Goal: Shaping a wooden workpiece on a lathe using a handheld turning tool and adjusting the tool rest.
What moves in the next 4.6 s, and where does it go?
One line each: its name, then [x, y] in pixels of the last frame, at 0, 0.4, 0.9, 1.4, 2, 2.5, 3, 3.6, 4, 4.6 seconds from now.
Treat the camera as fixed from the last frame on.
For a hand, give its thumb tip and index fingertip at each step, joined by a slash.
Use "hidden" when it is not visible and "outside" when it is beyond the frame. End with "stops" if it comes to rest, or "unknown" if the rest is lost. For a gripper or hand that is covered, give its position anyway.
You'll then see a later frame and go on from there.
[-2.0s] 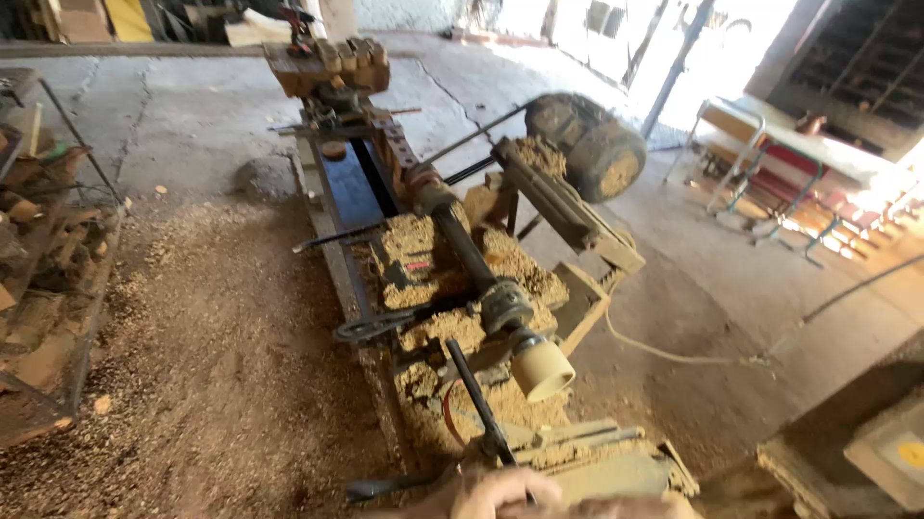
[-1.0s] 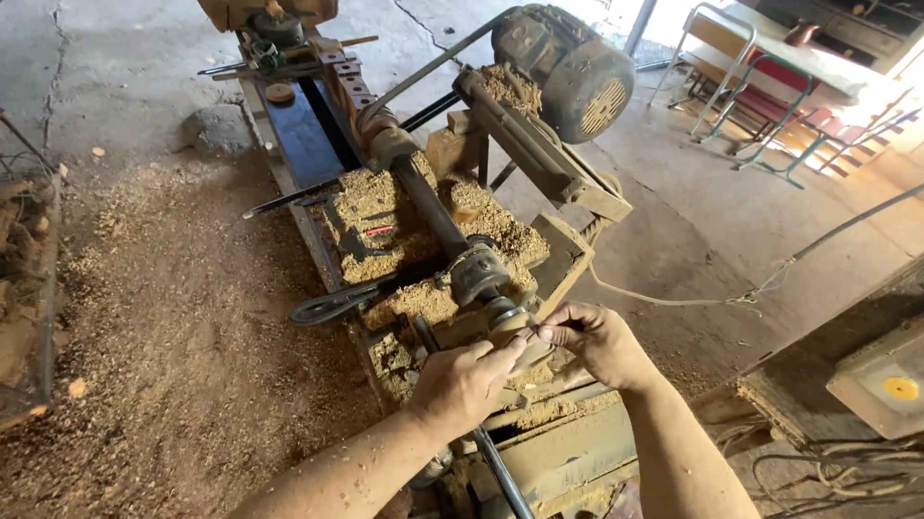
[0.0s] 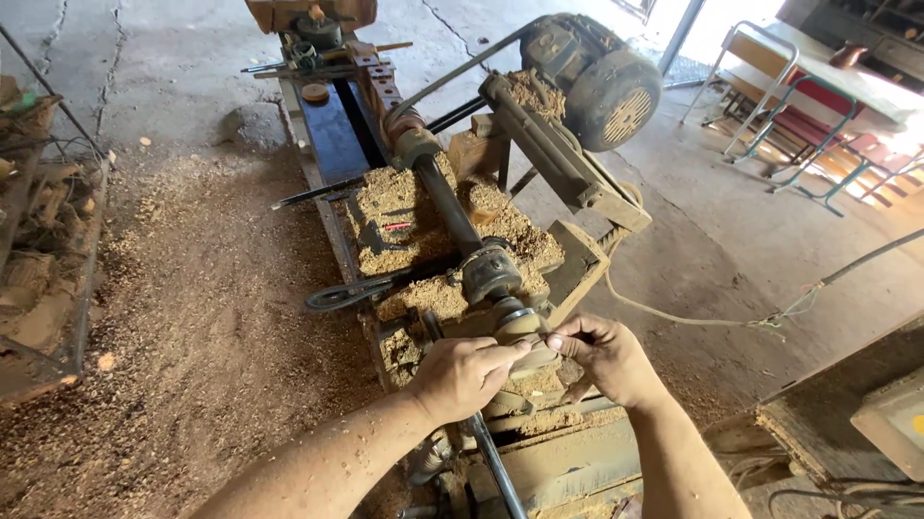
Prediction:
folded brown sandpaper: [533, 355] [534, 351] [526, 334] [525, 332] [525, 332] [526, 333] [528, 336] stops
left hand: [505, 358]/[526, 349] [514, 359]/[525, 345] [507, 347]/[516, 325] [505, 344]/[513, 324] [502, 342]/[514, 323] [501, 342]/[516, 323] [503, 345]/[520, 329] stops
right hand: [551, 344]/[552, 347] [550, 336]/[545, 341] [539, 316]/[536, 322] [537, 317]/[535, 324] [539, 314]/[536, 324] [539, 315]/[535, 323] [543, 323]/[548, 326] [540, 315]/[538, 323] [545, 326]/[543, 328] [547, 326]/[545, 326]

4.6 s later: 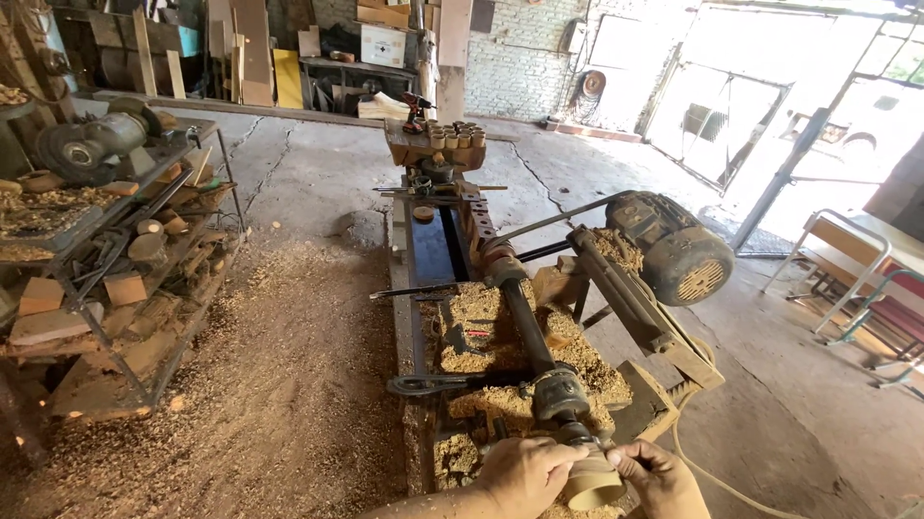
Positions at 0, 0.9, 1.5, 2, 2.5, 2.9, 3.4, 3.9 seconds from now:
folded brown sandpaper: [593, 464] [597, 482] [601, 483] [596, 469] [588, 450] stops
right hand: [611, 458]/[608, 458] [617, 487]/[614, 482] [615, 485]/[625, 480] [609, 465]/[608, 468] [602, 439]/[599, 449] [603, 440]/[601, 451] stops

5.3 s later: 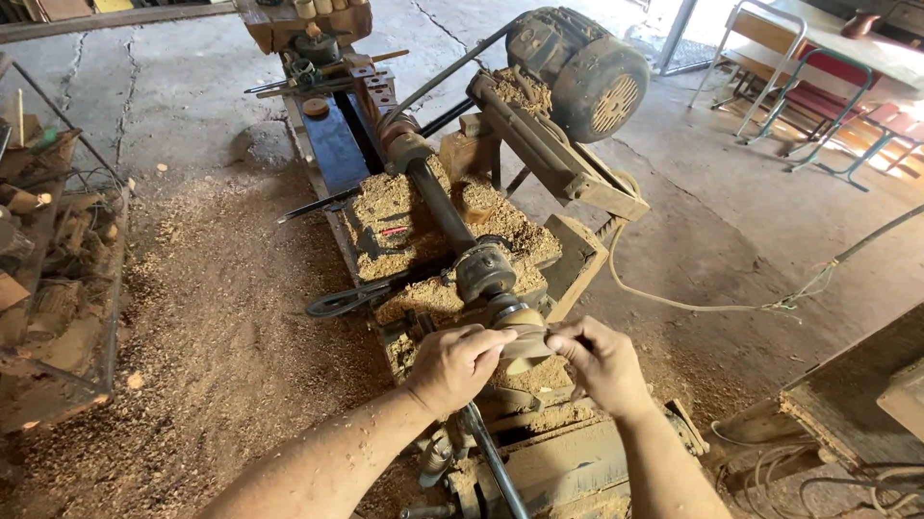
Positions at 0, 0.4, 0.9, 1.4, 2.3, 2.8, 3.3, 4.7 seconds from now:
folded brown sandpaper: [527, 343] [526, 336] [523, 326] [528, 343] [529, 375] [465, 384] [404, 370] [481, 361]
left hand: [496, 343]/[515, 334] [495, 341]/[509, 334] [495, 335]/[509, 331] [496, 344]/[512, 340] [491, 346]/[504, 334] [454, 351]/[481, 360] [415, 339]/[437, 346] [504, 353]/[489, 342]
right hand: [548, 342]/[553, 346] [547, 329]/[551, 334] [539, 318]/[540, 323] [544, 337]/[548, 339] [528, 411]/[535, 367] [440, 451]/[453, 401] [364, 463]/[399, 378] [447, 412]/[468, 378]

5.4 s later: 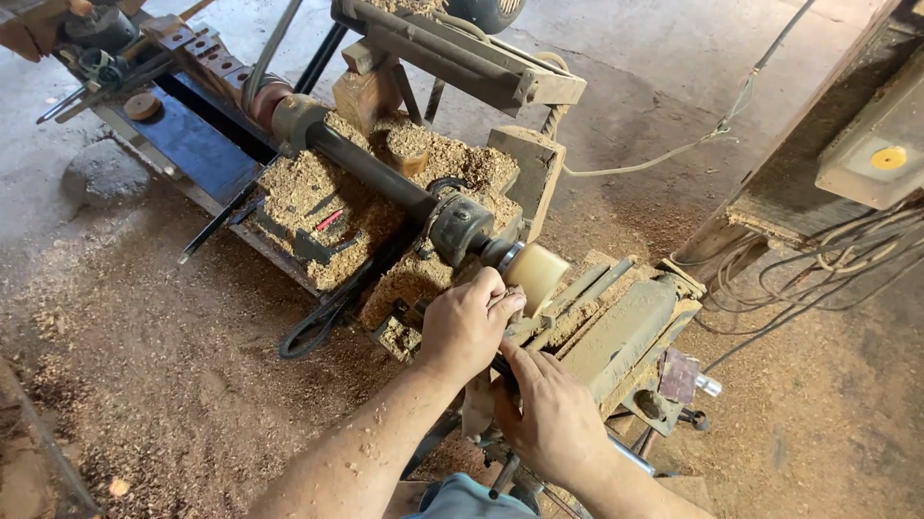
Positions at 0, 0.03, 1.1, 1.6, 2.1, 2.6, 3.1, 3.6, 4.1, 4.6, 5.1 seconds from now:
folded brown sandpaper: [502, 324] [502, 324] [505, 309] [503, 308] [504, 313] [512, 321] stops
left hand: [522, 297]/[497, 304] [522, 297]/[496, 303] [502, 289]/[490, 293] [500, 287]/[491, 293] [509, 293]/[493, 299] [517, 302]/[500, 303] [524, 307]/[503, 310] [528, 310]/[504, 315] [531, 312]/[507, 316] [529, 312]/[507, 318] [518, 305]/[502, 309]
right hand: [503, 397]/[496, 339] [502, 395]/[495, 339] [491, 393]/[493, 336] [489, 388]/[489, 340] [494, 389]/[487, 349] [495, 386]/[493, 366] [499, 388]/[500, 377] [500, 387]/[501, 375] [498, 388]/[501, 376] [493, 388]/[497, 364] [498, 389]/[495, 362]

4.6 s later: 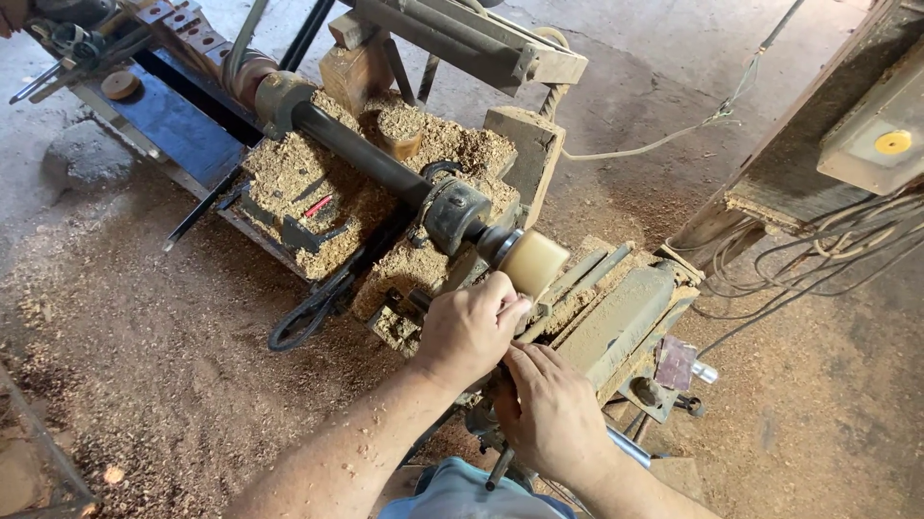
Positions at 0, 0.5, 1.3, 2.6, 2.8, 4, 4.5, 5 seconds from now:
folded brown sandpaper: [518, 319] [514, 317] [499, 307] [387, 472] [391, 507] [532, 273] stops
left hand: [528, 304]/[505, 310] [516, 296]/[500, 301] [503, 285]/[487, 292] [391, 446]/[405, 440] [406, 480]/[433, 489] [498, 317]/[508, 301] [502, 328]/[509, 322] [491, 323]/[499, 319]
right hand: [491, 382]/[495, 358] [496, 383]/[493, 355] [489, 382]/[481, 339] outside/[427, 456] outside/[399, 441] [541, 210]/[549, 217] [547, 226]/[551, 227] [542, 217]/[544, 226]

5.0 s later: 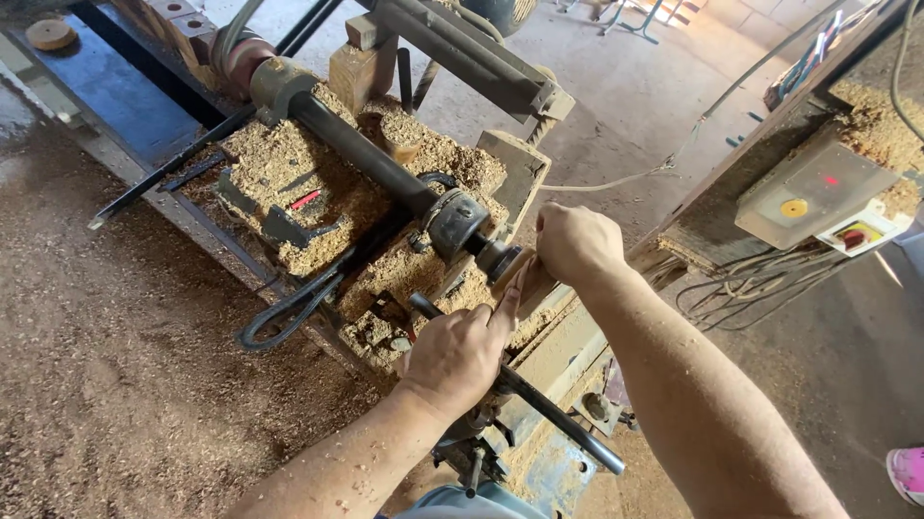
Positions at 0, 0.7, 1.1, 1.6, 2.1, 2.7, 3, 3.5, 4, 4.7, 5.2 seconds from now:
folded brown sandpaper: [531, 284] [534, 288] [537, 287] [528, 284] [534, 286] [538, 288] [533, 286] [529, 283] [526, 281] [559, 290] [554, 299]
left hand: [497, 329]/[502, 326] [504, 329]/[501, 327] [514, 330]/[501, 327] [495, 322]/[500, 310] [499, 320]/[505, 315] [506, 322]/[505, 322] [501, 323]/[500, 326] [487, 321]/[504, 293] [486, 318]/[498, 278] [537, 348]/[547, 314] [549, 336]/[560, 325]
right hand: [544, 235]/[541, 243] [551, 244]/[550, 252] [555, 247]/[552, 255] [540, 237]/[542, 246] [550, 246]/[548, 254] [558, 251]/[553, 257] [551, 244]/[551, 252] [540, 232]/[543, 242] [536, 228]/[538, 238] [586, 244]/[580, 233] [588, 243]/[574, 238]

